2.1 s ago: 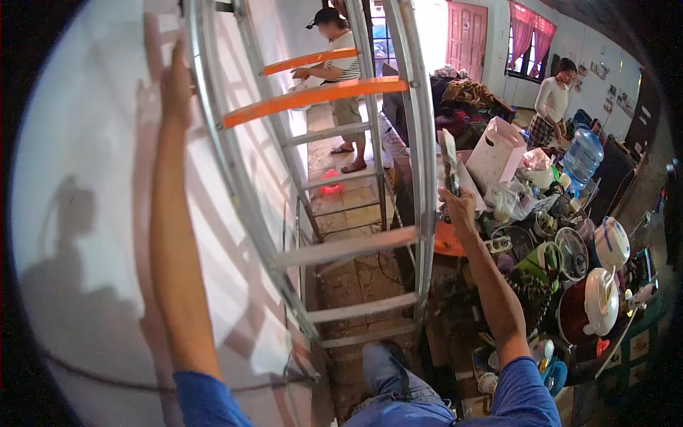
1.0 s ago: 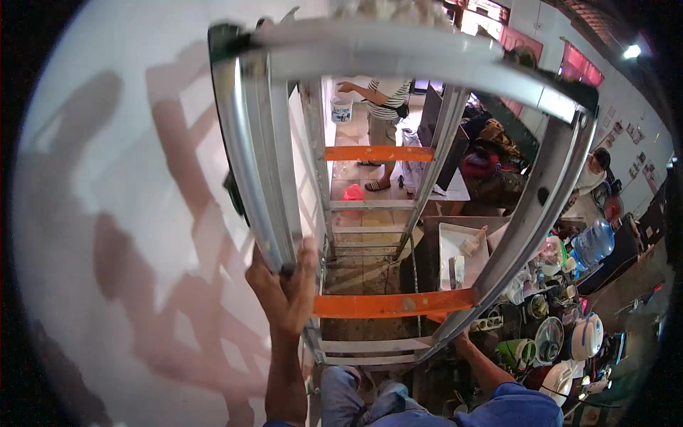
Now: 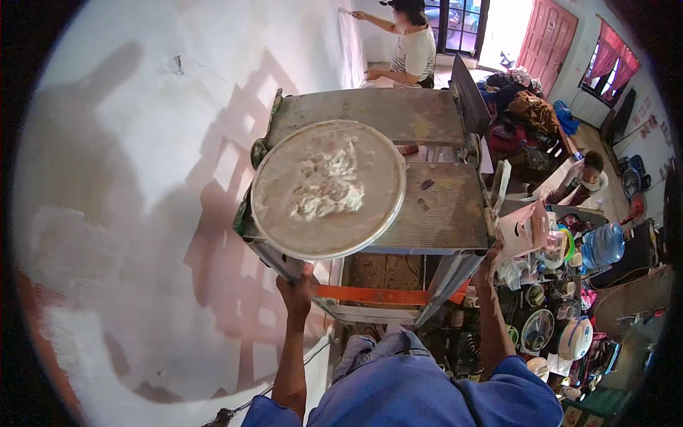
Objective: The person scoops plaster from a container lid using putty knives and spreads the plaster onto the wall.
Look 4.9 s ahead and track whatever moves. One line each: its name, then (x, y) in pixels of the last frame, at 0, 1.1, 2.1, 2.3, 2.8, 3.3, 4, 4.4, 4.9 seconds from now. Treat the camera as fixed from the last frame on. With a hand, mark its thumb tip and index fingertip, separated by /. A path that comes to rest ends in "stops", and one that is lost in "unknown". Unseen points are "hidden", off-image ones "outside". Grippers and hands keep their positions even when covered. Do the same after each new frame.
putty knife with dark gray handle: (496, 194) (484, 64) (319, 140) (274, 157) (257, 165) (231, 152) (259, 209) (271, 216) (275, 216)
putty knife with black handle: (502, 196) (490, 64) (327, 136) (283, 148) (273, 158) (328, 140) (444, 153) (434, 147) (423, 157)
left hand: (309, 264)/(306, 267) (318, 279)/(315, 271) (267, 255)/(264, 248) (290, 229)/(304, 220) (280, 196)/(292, 200) (255, 220)/(241, 206) (240, 256)/(242, 251) (252, 256)/(250, 258) (253, 255)/(251, 254)
right hand: (483, 220)/(484, 224) (482, 88)/(495, 97) (339, 204)/(352, 198) (298, 209)/(316, 205) (301, 219)/(308, 209) (357, 189)/(362, 182) (488, 159)/(474, 134) (478, 149)/(459, 125) (465, 157)/(446, 138)

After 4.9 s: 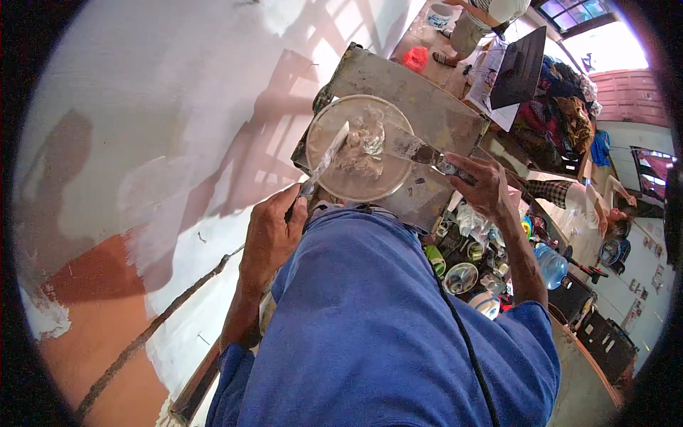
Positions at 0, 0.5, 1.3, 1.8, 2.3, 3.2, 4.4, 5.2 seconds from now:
putty knife with dark gray handle: (319, 169) (320, 172) (319, 173) (249, 189) (107, 342) hidden hidden (64, 367)
putty knife with black handle: (428, 156) (409, 160) (420, 160) (372, 122) (39, 198) hidden hidden hidden
left hand: (303, 197)/(296, 184) (305, 200)/(298, 187) (305, 198)/(315, 197) (236, 224)/(258, 221) (128, 379)/(142, 366) unknown
right hand: (452, 175)/(450, 154) (428, 180)/(427, 161) (442, 185)/(443, 163) (419, 147)/(415, 106) unknown

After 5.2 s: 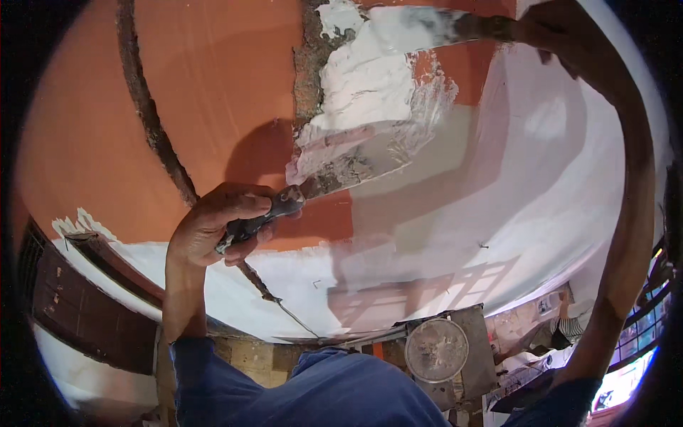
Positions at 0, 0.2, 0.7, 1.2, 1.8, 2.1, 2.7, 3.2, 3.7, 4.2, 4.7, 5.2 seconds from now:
putty knife with dark gray handle: (309, 189) (305, 200) (303, 208) (322, 213) (301, 210) (305, 205) (316, 211) (321, 230) (375, 302) (402, 335) stops
putty knife with black handle: (470, 28) (489, 46) (434, 108) (446, 95) (406, 60) (412, 13) (439, 75) (471, 69) (486, 344) (451, 395) (436, 392) (432, 390)
left hand: (260, 198)/(285, 209) (260, 205)/(281, 220) (253, 216)/(272, 232) (269, 222)/(290, 232) (253, 220)/(276, 233) (260, 215)/(281, 229) (271, 217)/(292, 229) (281, 237)/(297, 248) (357, 303)/(362, 305) (384, 334)/(385, 329) (391, 338)/(387, 333) (388, 339)/(383, 335)
right hand: (511, 28)/(532, 48) (545, 65)/(545, 78) (476, 123)/(483, 129) (484, 88)/(496, 91) (553, 102)/(573, 101) (463, 14)/(503, 18) (465, 54)/(489, 53) (570, 149)/(584, 151) (498, 354)/(503, 351) (455, 413)/(466, 406) (435, 410)/(446, 406) (430, 406)/(438, 405)

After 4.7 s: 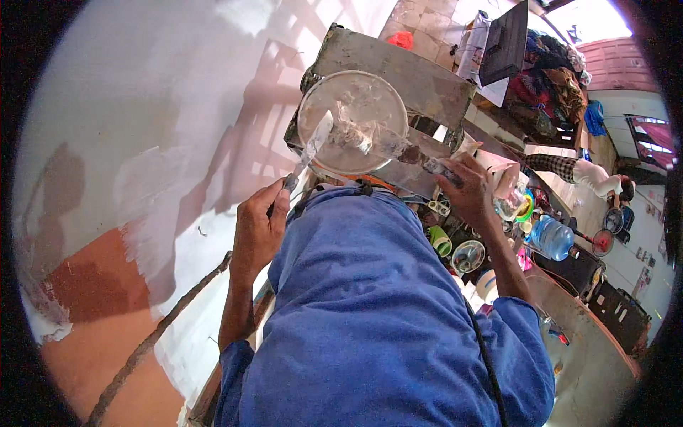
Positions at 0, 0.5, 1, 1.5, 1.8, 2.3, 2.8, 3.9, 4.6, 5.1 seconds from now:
putty knife with dark gray handle: (303, 162) (302, 165) (299, 159) (323, 158) (327, 156) (313, 157) (294, 157) (96, 375) hidden hidden
putty knife with black handle: (414, 156) (408, 157) (411, 148) (402, 146) (406, 149) (407, 132) (407, 107) hidden hidden hidden
left hand: (287, 188)/(283, 180) (286, 191)/(284, 185) (288, 194)/(283, 183) (306, 189)/(302, 176) (310, 189)/(305, 175) (295, 187)/(304, 175) (275, 191)/(292, 181) (112, 405)/(126, 391) unknown
right hand: (438, 177)/(444, 160) (427, 178)/(435, 166) (433, 172)/(442, 157) (426, 170)/(434, 156) (426, 171)/(433, 158) (427, 162)/(434, 153) (425, 137)/(435, 129) unknown

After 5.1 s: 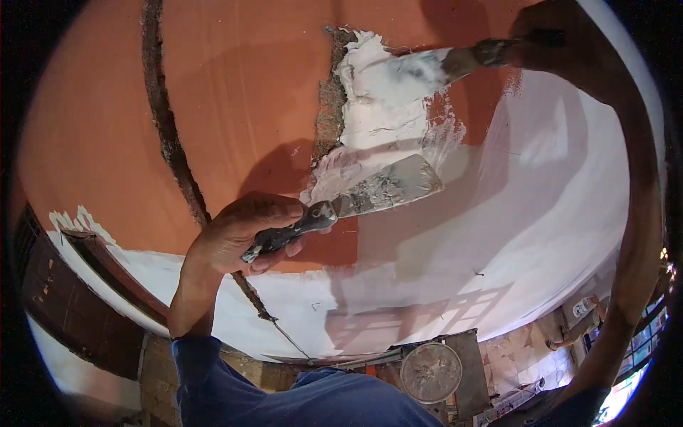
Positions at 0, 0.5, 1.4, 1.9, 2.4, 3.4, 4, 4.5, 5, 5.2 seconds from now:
putty knife with dark gray handle: (341, 206) (355, 206) (344, 213) (338, 209) (345, 216) (340, 226) (339, 228) (337, 235) (328, 236) (327, 237)
putty knife with black handle: (461, 62) (421, 36) (462, 77) (507, 58) (480, 106) (518, 95) (514, 155) (440, 57) (468, 71) (477, 69)
left hand: (292, 202)/(313, 222) (303, 202)/(321, 225) (297, 207)/(315, 231) (295, 205)/(313, 227) (296, 214)/(313, 233) (296, 219)/(311, 237) (291, 222)/(311, 236) (288, 231)/(303, 247) (283, 232)/(300, 250) (278, 237)/(295, 254)
right hand: (471, 14)/(501, 19) (463, 12)/(508, 17) (514, 75)/(523, 81) (564, 72)/(568, 77) (528, 113)/(535, 117) (553, 117)/(554, 125) (545, 178)/(546, 187) (487, 71)/(493, 75) (504, 88)/(514, 102) (519, 109)/(510, 129)

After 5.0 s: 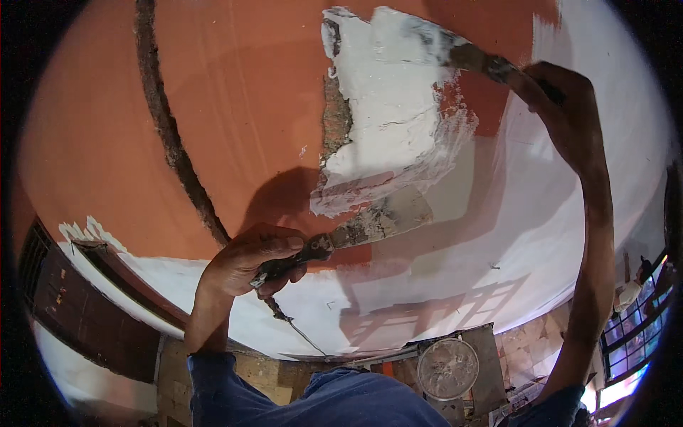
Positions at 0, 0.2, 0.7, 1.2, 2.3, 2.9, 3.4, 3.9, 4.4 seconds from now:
putty knife with dark gray handle: (339, 237) (338, 238) (361, 243) (460, 319) (481, 361) (464, 348) (455, 337) (453, 351) (448, 352)
putty knife with black handle: (474, 60) (483, 56) (483, 192) (531, 344) (479, 374) (455, 363) (451, 387) (456, 387) (448, 376)
left hand: (293, 235)/(311, 251) (288, 240)/(306, 256) (320, 265)/(333, 278) (441, 330)/(449, 329) (450, 370)/(448, 373) (448, 369)/(445, 370) (439, 352)/(433, 355) (441, 358)/(434, 366) (436, 360)/(422, 367)
right hand: (513, 76)/(523, 90) (529, 97)/(521, 119) (504, 241)/(484, 260) (519, 363)/(500, 367) (462, 374)/(450, 371) (428, 374)/(432, 373) (433, 412)/(443, 402) (442, 411)/(459, 400) (437, 398)/(446, 389)

